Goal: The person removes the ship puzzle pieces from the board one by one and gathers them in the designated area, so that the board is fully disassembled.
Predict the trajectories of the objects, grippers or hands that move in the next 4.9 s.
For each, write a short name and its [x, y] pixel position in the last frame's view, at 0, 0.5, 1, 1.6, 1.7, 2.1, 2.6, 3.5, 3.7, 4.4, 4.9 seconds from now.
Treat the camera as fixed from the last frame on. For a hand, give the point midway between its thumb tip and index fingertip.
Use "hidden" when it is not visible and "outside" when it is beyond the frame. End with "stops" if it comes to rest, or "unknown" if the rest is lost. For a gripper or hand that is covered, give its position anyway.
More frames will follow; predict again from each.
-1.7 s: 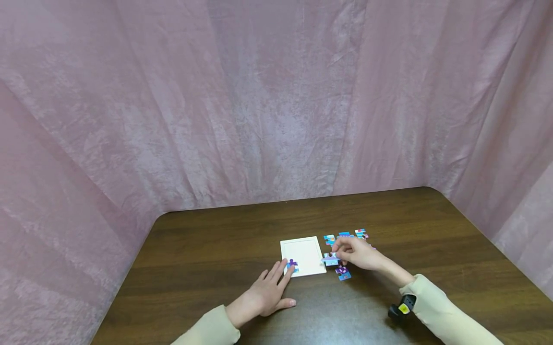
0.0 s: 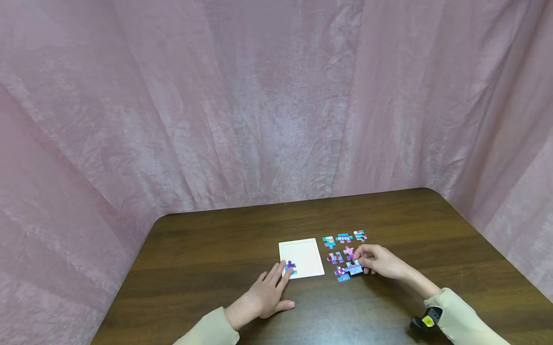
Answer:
right hand: [353, 259] [358, 263] [358, 263] [351, 260] [347, 259] [339, 259] [329, 259] [314, 261] [311, 262] [305, 263] [302, 263]

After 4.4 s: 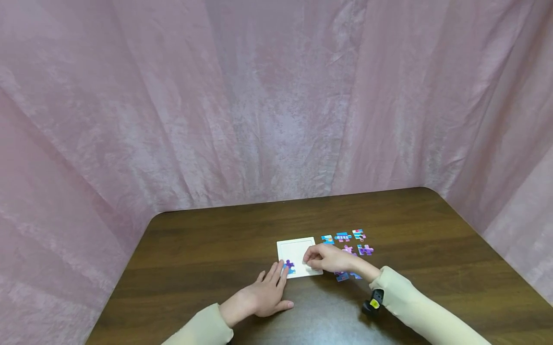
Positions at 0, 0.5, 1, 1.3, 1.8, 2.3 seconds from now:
right hand: [304, 263] [301, 262] [294, 263] [294, 263] [290, 261] unknown

